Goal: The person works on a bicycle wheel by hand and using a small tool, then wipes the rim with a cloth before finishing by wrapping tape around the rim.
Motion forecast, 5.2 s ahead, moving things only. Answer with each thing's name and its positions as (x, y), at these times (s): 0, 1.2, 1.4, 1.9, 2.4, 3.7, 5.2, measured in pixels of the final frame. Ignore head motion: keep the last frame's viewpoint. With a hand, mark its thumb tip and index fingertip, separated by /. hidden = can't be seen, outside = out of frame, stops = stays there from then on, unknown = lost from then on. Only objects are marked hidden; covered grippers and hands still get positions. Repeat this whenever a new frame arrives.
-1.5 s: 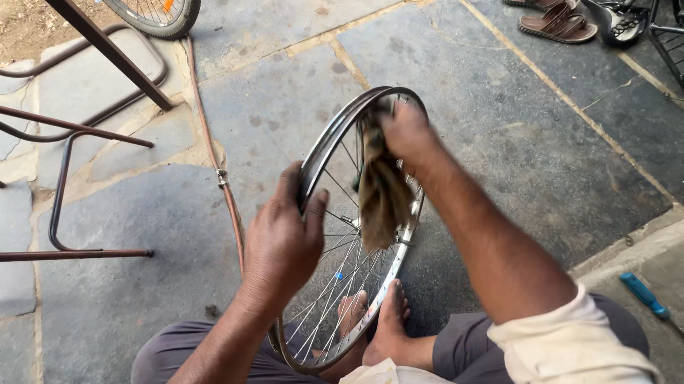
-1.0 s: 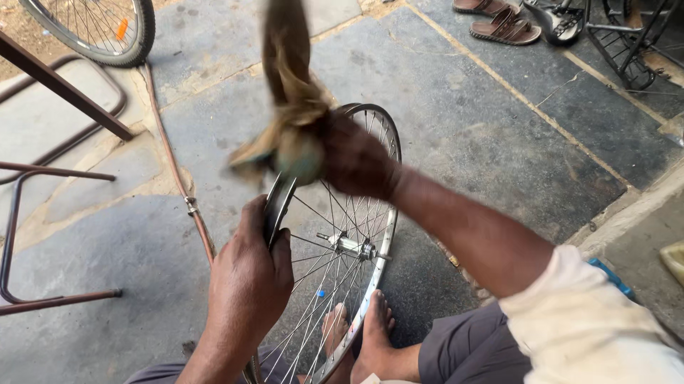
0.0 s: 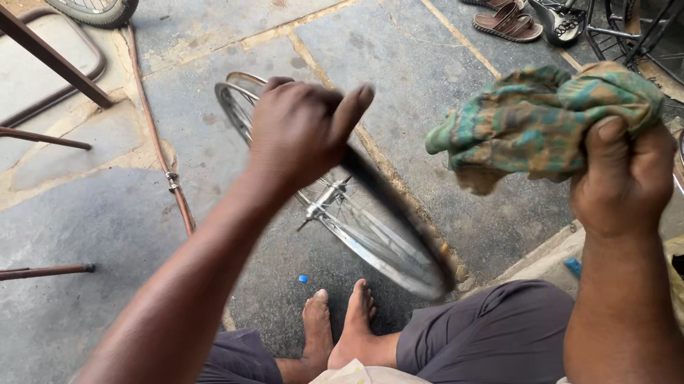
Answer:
silver spoked bicycle wheel without tire: (331, 192) (299, 197) (294, 207) (316, 201) (301, 209) (330, 194) (331, 202)
dirty green and brown cloth: (540, 126) (370, 181) (359, 192) (351, 61) (369, 199) (340, 240) (330, 294)
left hand: (377, 95)/(345, 132) (216, 234)/(222, 198) (201, 262)/(210, 228) (275, 201)/(261, 184) (224, 239)/(222, 232) (279, 187)/(265, 164) (274, 179)/(262, 163)
right hand: (608, 133)/(584, 111) (373, 171)/(375, 182) (373, 178)/(375, 183) (316, 148)/(313, 126) (380, 183)/(386, 186) (344, 245)/(346, 237) (337, 270)/(329, 279)

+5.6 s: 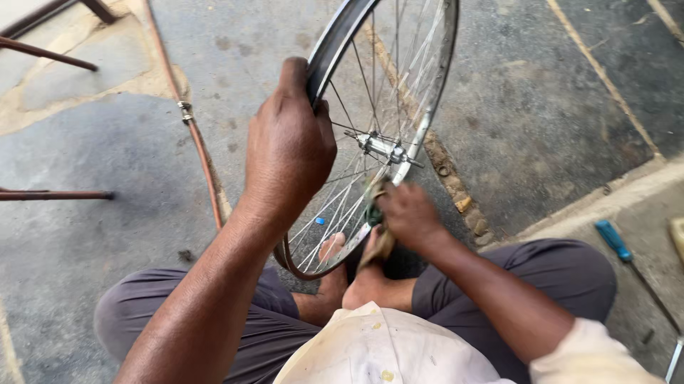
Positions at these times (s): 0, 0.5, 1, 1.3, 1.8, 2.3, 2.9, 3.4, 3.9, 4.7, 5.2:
silver spoked bicycle wheel without tire: (370, 139) (358, 137) (360, 141) (347, 135) (362, 133) (359, 132) (367, 135) (368, 139) (374, 138) stops
dirty green and brown cloth: (375, 217) (369, 212) (317, 262) (359, 227) (356, 235) (355, 222) (366, 216) (358, 216) (367, 219) (343, 261) (337, 237)
left hand: (318, 102)/(307, 78) (292, 103)/(280, 80) (356, 102)/(320, 15) (303, 112)/(279, 26) (305, 103)/(300, 17) (311, 97)/(300, 17) (325, 98)/(333, 17) (325, 105)/(344, 24) (333, 95)/(361, 13) (385, 53)/outside (331, 78)/outside
right hand: (388, 217)/(385, 205) (383, 198)/(383, 206) (329, 245)/(321, 241) (378, 199)/(380, 195) (356, 218)/(354, 206) (368, 201)/(363, 206) (375, 200)/(373, 179) (380, 198)/(369, 205) (377, 213)/(373, 202) (336, 261)/(336, 256) (343, 238)/(340, 228)

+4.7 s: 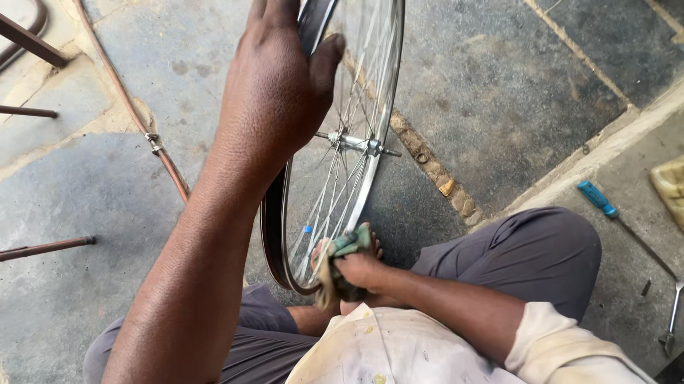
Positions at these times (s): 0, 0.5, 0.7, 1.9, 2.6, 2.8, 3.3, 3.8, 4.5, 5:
silver spoked bicycle wheel without tire: (340, 139) (339, 142) (333, 141) (338, 138) (332, 155) (333, 150) (332, 146) (328, 156) (335, 151) (342, 148)
dirty green and brown cloth: (342, 262) (326, 243) (328, 256) (356, 212) (338, 235) (300, 293) (319, 277) (343, 232) (309, 285) (348, 238)
left hand: (330, 56)/outside (283, 89)/outside (273, 88)/outside (271, 74)/outside (279, 70)/(294, 2) (283, 46)/outside (289, 41)/(310, 1) (268, 80)/(285, 5) (287, 49)/(312, 18) (306, 46)/(324, 34)
right hand: (335, 264)/(335, 259) (332, 243)/(327, 233) (345, 227)/(343, 228) (361, 197)/(351, 203) (347, 221)/(346, 213) (322, 292)/(318, 286) (331, 285)/(327, 277) (352, 230)/(347, 210) (315, 292)/(313, 287) (334, 269)/(332, 262)

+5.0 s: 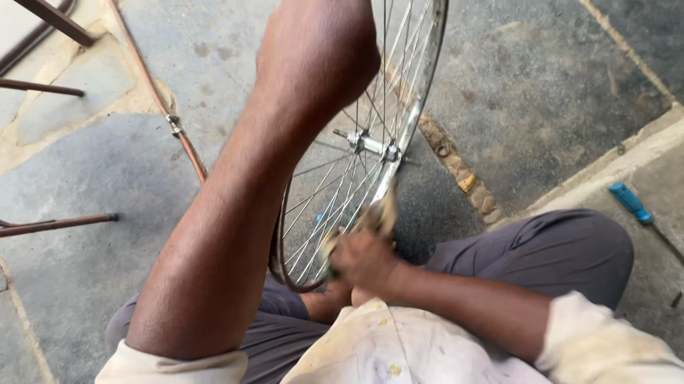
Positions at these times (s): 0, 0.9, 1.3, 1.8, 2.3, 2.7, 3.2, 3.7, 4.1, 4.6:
silver spoked bicycle wheel without tire: (361, 139) (356, 138) (354, 136) (356, 138) (363, 136) (344, 140) (370, 67) (334, 74) (315, 88) (346, 81)
dirty green and brown cloth: (361, 229) (323, 276) (349, 250) (337, 263) (365, 211) (407, 220) (426, 193) (382, 201) (372, 218) (376, 233)
left hand: (330, 30)/(350, 18) (339, 36)/outside (326, 29)/outside (331, 21)/outside (336, 21)/outside (309, 59)/outside (354, 101)/(292, 31) (310, 140)/(273, 94) (292, 173)/(258, 137) (311, 167)/(310, 155)
right hand: (346, 259)/(343, 252) (346, 271)/(344, 268) (327, 277)/(322, 267) (334, 267)/(333, 263) (359, 245)/(353, 224) (430, 200)/(412, 190) (428, 181)/(432, 169) (387, 207)/(390, 195) (373, 227)/(371, 217) (363, 233)/(367, 212)

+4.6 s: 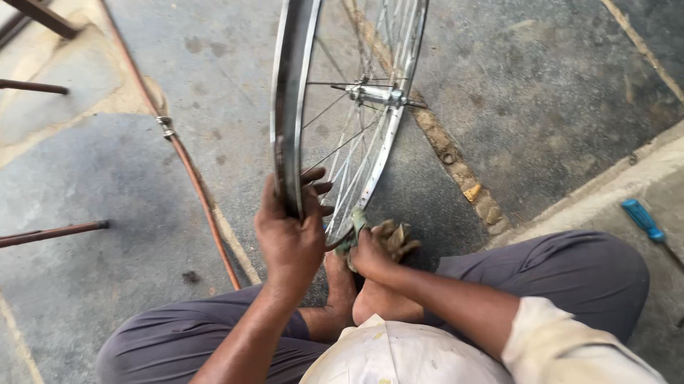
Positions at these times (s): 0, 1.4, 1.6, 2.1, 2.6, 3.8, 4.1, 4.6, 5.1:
silver spoked bicycle wheel without tire: (351, 94) (373, 102) (403, 105) (389, 103) (379, 100) (394, 97) (413, 104) (412, 112) (416, 107)
left hand: (311, 185)/(310, 172) (336, 226)/(332, 207) (348, 236)/(340, 231) (343, 216)/(335, 205) (340, 231)/(333, 223) (344, 221)/(339, 209) (358, 213)/(342, 193) (352, 227)/(348, 227) (364, 229)/(344, 201)
right hand: (363, 236)/(367, 215) (359, 233)/(373, 194) (354, 232)/(371, 208) (361, 222)/(379, 204) (355, 235)/(360, 226) (350, 234)/(367, 206) (363, 228)/(376, 206) (355, 230)/(366, 223) (365, 230)/(376, 212)

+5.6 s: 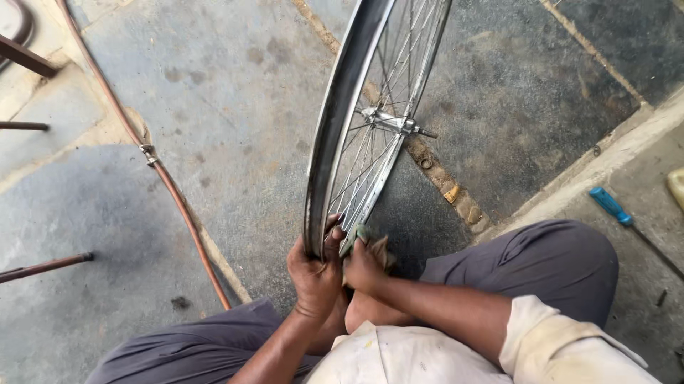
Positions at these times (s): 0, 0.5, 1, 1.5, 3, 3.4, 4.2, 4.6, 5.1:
silver spoked bicycle wheel without tire: (372, 117) (362, 112) (379, 114) (387, 110) (380, 115) (386, 118) (390, 116) (381, 117) (380, 113)
dirty green and brown cloth: (368, 249) (365, 245) (365, 245) (357, 250) (366, 254) (366, 259) (372, 253) (367, 246) (363, 263)
left hand: (336, 227)/(332, 215) (340, 234)/(316, 206) (334, 221)/(332, 214) (342, 231)/(328, 219) (350, 234)/(333, 213) (352, 213)/(344, 217) (355, 235)/(326, 205) (343, 229)/(337, 224) (346, 226)/(335, 210)
right hand: (352, 239)/(368, 211) (362, 229)/(366, 221) (354, 245)/(362, 234) (335, 248)/(357, 217) (352, 231)/(357, 223) (347, 235)/(355, 232) (356, 243)/(364, 230) (348, 240)/(363, 223) (359, 242)/(358, 220)

